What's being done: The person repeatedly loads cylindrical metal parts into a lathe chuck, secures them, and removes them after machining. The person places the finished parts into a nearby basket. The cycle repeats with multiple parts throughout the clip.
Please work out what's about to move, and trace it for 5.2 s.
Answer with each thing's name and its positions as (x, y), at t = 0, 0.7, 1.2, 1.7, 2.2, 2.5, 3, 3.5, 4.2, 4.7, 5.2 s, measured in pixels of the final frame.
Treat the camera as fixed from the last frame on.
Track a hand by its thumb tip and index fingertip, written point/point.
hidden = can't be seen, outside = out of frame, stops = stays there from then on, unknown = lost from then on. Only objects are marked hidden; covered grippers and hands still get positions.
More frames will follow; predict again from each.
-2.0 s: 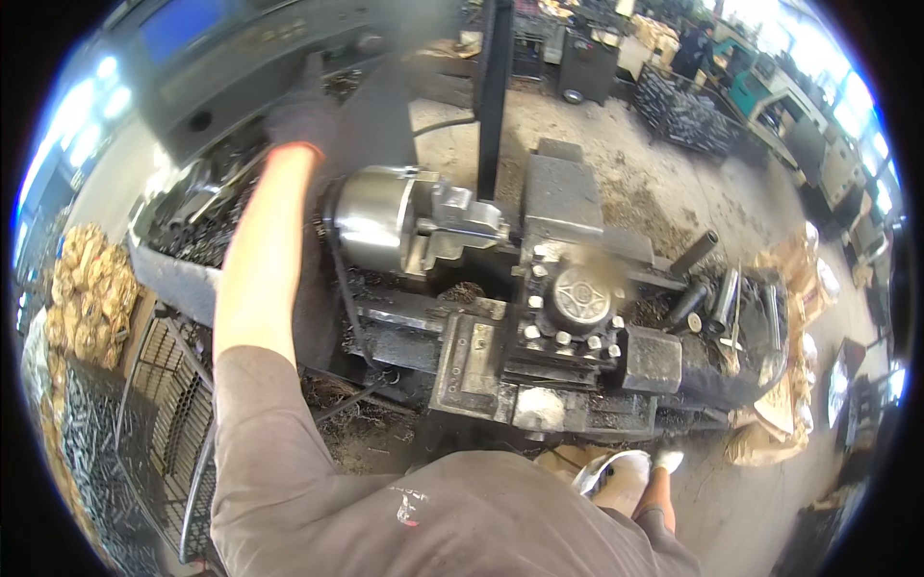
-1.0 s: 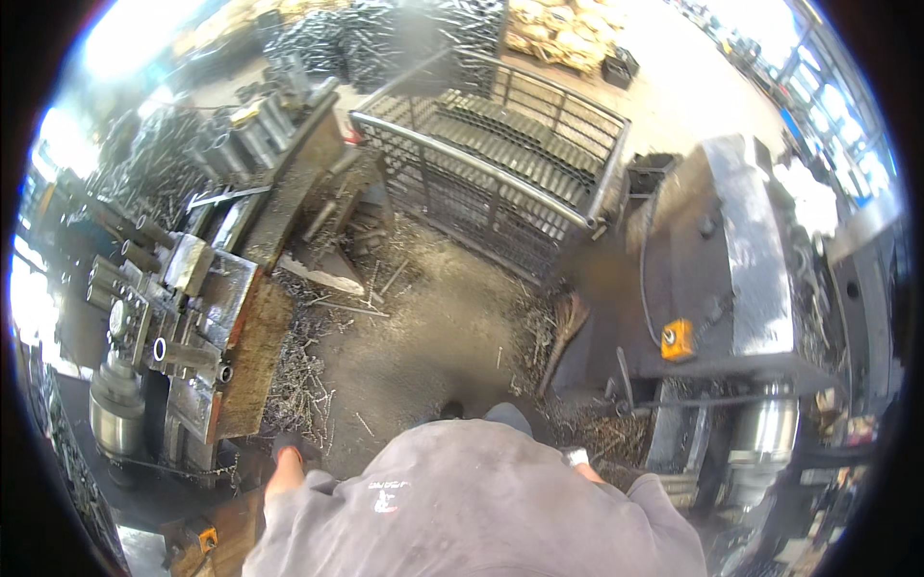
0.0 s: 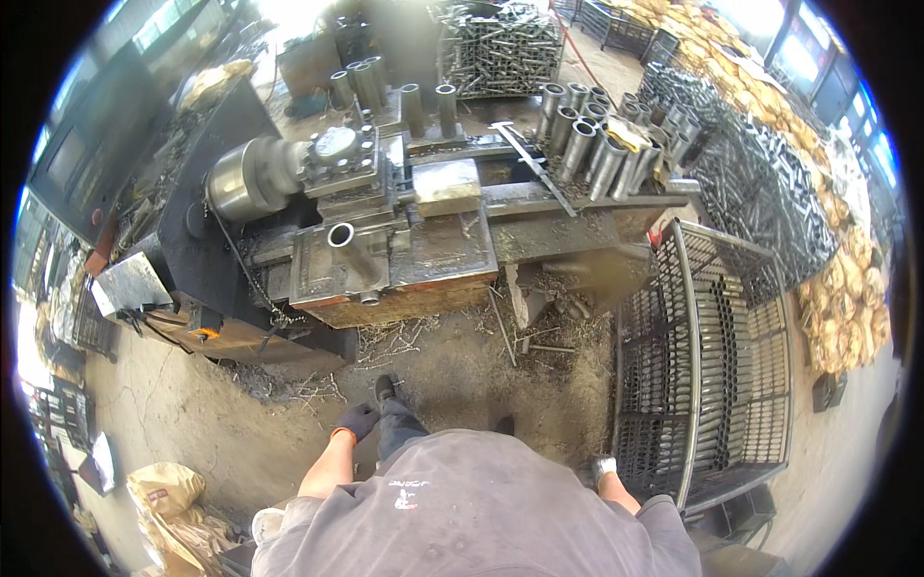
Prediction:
short steel tube: (354, 252) (354, 252) (354, 252) (354, 252) (354, 252) (354, 252) (354, 252) (354, 252) (257, 206) (365, 147) (358, 170)
short steel tube: hidden (313, 159) (313, 159) (313, 159) (313, 159) (313, 159) (329, 165) (395, 134) (383, 152) (376, 163) (388, 140)
left hand: (377, 414)/(373, 416) (208, 354)/(210, 359) (212, 356)/(223, 356) (276, 368)/(277, 370) (273, 338)/(275, 339) (284, 351)/(288, 351) (291, 347)/(295, 349) (297, 300)/(298, 293) (286, 203)/(283, 168) (263, 285)/(267, 282) (209, 363)/(223, 364)
right hand: (588, 461)/(587, 463) (554, 319)/(550, 318) (333, 145)/(356, 95) (357, 161)/(341, 166) (311, 78)/(315, 77) (336, 147)/(341, 145) (346, 177)/(350, 178) (414, 131)/(411, 121) (304, 185)/(305, 164) (386, 149)/(398, 137) (375, 173)/(380, 164)

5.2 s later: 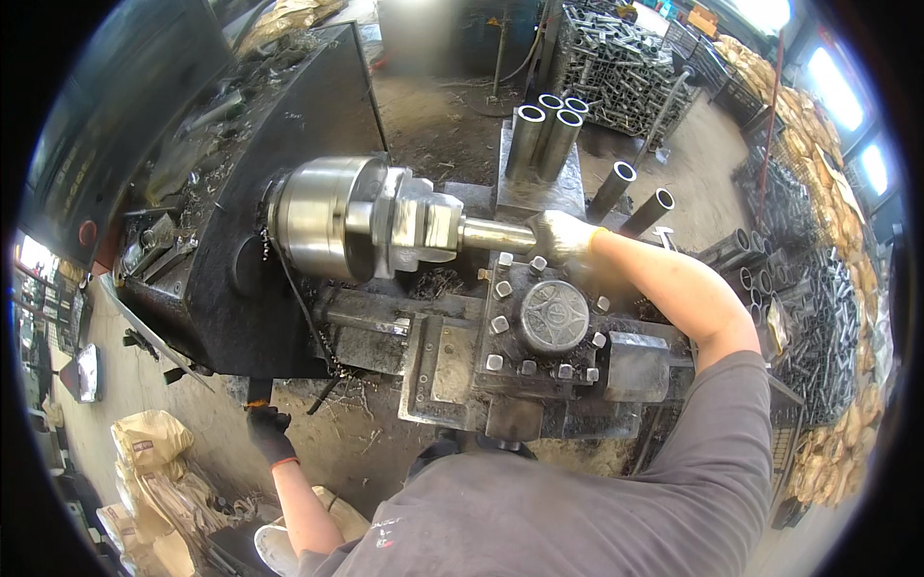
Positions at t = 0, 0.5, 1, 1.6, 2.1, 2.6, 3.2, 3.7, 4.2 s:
short steel tube: (500, 235) (482, 229) hidden hidden hidden hidden hidden hidden hidden
short steel tube: (584, 251) (638, 248) (702, 246) (545, 418) (356, 567) outside outside stops
left hand: (244, 404)/(262, 406) (246, 403)/(259, 412) (140, 197)/(113, 178) (390, 521)/(386, 517) outside outside outside outside outside
right hand: (528, 258)/(533, 241) (512, 241)/(499, 203) (695, 244)/(696, 233) (525, 432)/(532, 400) (372, 575)/(353, 560) outside outside outside unknown

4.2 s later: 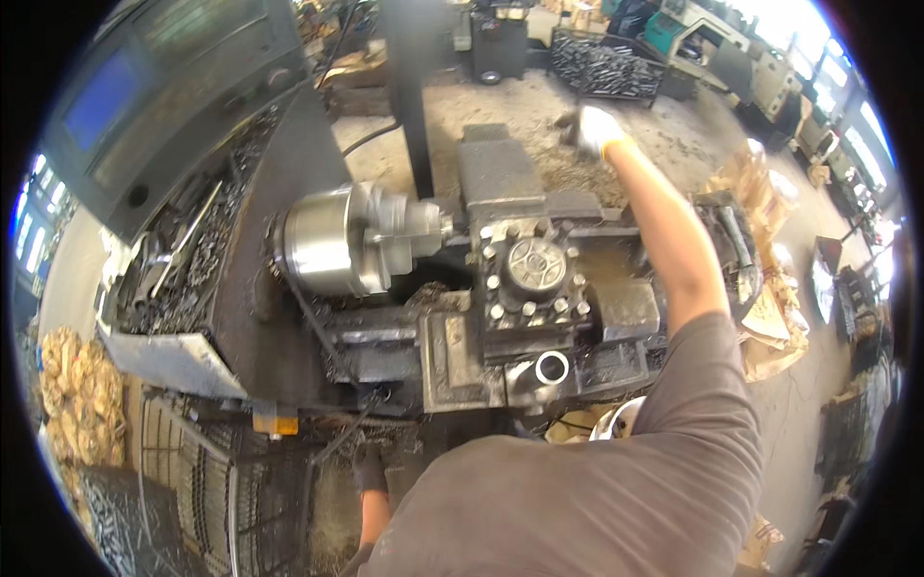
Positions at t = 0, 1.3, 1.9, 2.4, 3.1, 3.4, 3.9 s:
short steel tube: (539, 374) (539, 374) (539, 374) (526, 377) (474, 227) (441, 227) (430, 228)
short steel tube: (446, 226) (450, 227) (682, 375) hidden hidden hidden hidden
left hand: (374, 448)/(377, 446) (382, 449)/(386, 453) (384, 471)/(381, 470) (399, 428)/(394, 428) (274, 449)/(283, 442) (281, 445)/(285, 436) (271, 312)/(243, 288)
right hand: (565, 150)/(563, 143) (470, 244)/(477, 243) (669, 385)/(673, 393) (527, 383)/(524, 348) (501, 237)/(493, 224) (437, 216)/(421, 202) (692, 279)/(694, 270)

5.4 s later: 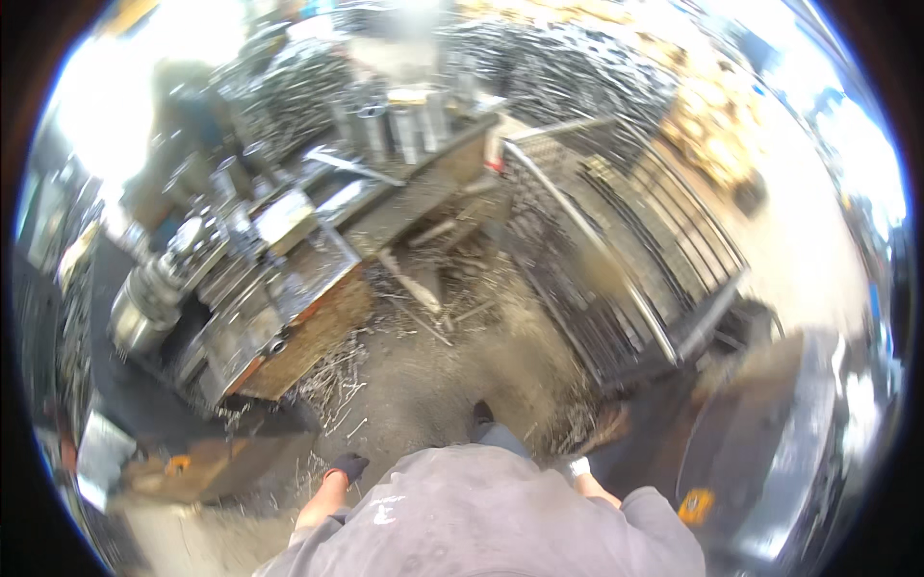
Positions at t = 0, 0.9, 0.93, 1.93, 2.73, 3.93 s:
left hand: (365, 463)/(360, 463) (205, 487)/(199, 489) (208, 487)/(198, 487) (589, 222)/(586, 220) (584, 227)/(581, 228) (345, 364)/(334, 336)
right hand: (556, 463)/(550, 469) (523, 401)/(526, 396) (523, 404)/(526, 397) (628, 288)/(620, 295) (630, 296)/(627, 301) (341, 341)/(337, 332)

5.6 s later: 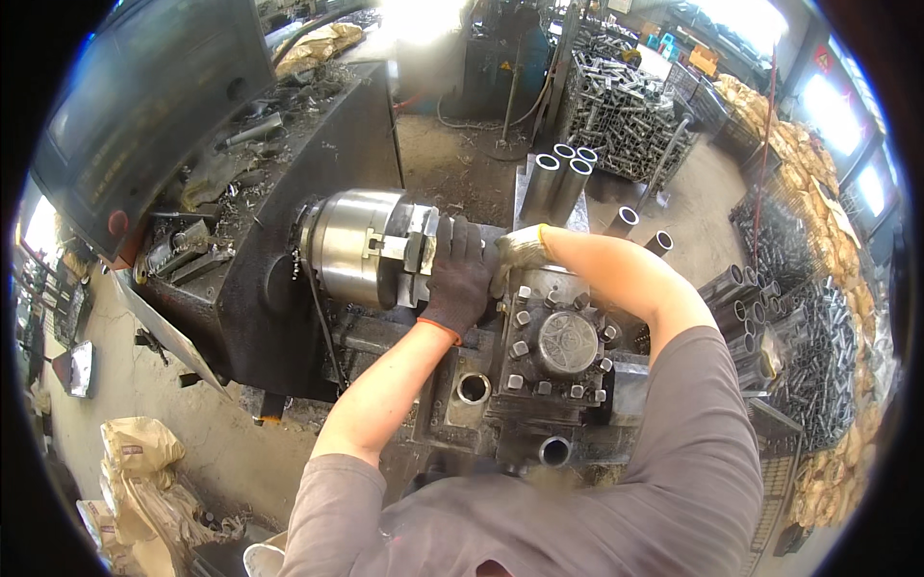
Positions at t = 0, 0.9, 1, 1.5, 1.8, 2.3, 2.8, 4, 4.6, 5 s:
short steel tube: hidden (557, 281) (559, 283) (559, 283) (559, 283) (559, 283) (559, 283) (568, 569) outside outside
short steel tube: (469, 394) (469, 394) (477, 389) (514, 231) (546, 231) (514, 271) (495, 264) (497, 356) hidden hidden
left hand: (495, 267)/(493, 239) (479, 405)/(469, 358) (488, 408)/(476, 368) (455, 323)/(447, 290) (490, 311)/(486, 286) (287, 407)/(303, 405) (252, 416)/(264, 427) (466, 550)/(462, 481) outside outside
right hand: (503, 284)/(491, 291) (563, 265)/(564, 246) (550, 255)/(549, 235) (556, 237)/(555, 218) (584, 257)/(589, 236) (534, 295)/(534, 275) (508, 257)/(491, 219) (530, 564)/(517, 521) outside outside

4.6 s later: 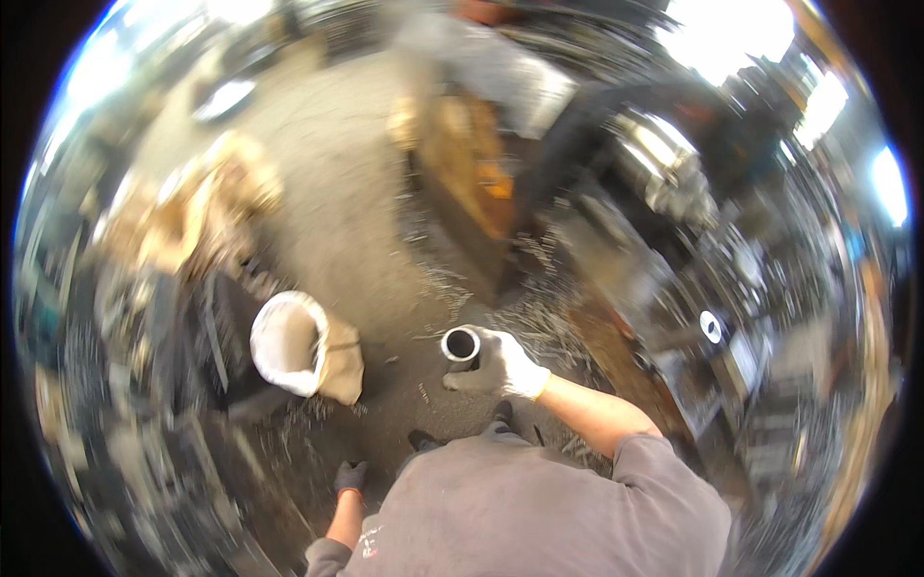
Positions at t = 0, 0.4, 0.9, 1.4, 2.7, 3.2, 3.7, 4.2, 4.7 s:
short steel tube: (462, 353) (259, 454) (203, 513) (193, 524) (193, 524) (193, 524) (193, 524) (198, 533) (165, 547)
short steel tube: hidden hidden (182, 574) (182, 574) hidden (187, 543) (152, 386) hidden hidden
left hand: (367, 463)/(359, 465) (373, 546)/(374, 548) outside outside (203, 567)/(178, 571) (195, 566)/(181, 571) outside outside outside
right hand: (453, 383)/(450, 352) (285, 466)/(269, 441) (223, 518)/(203, 510) (180, 564)/(172, 549) (194, 555)/(194, 553) (184, 531)/(187, 526) (171, 396)/(170, 382) (213, 527)/(203, 526) (156, 517)/(153, 516)

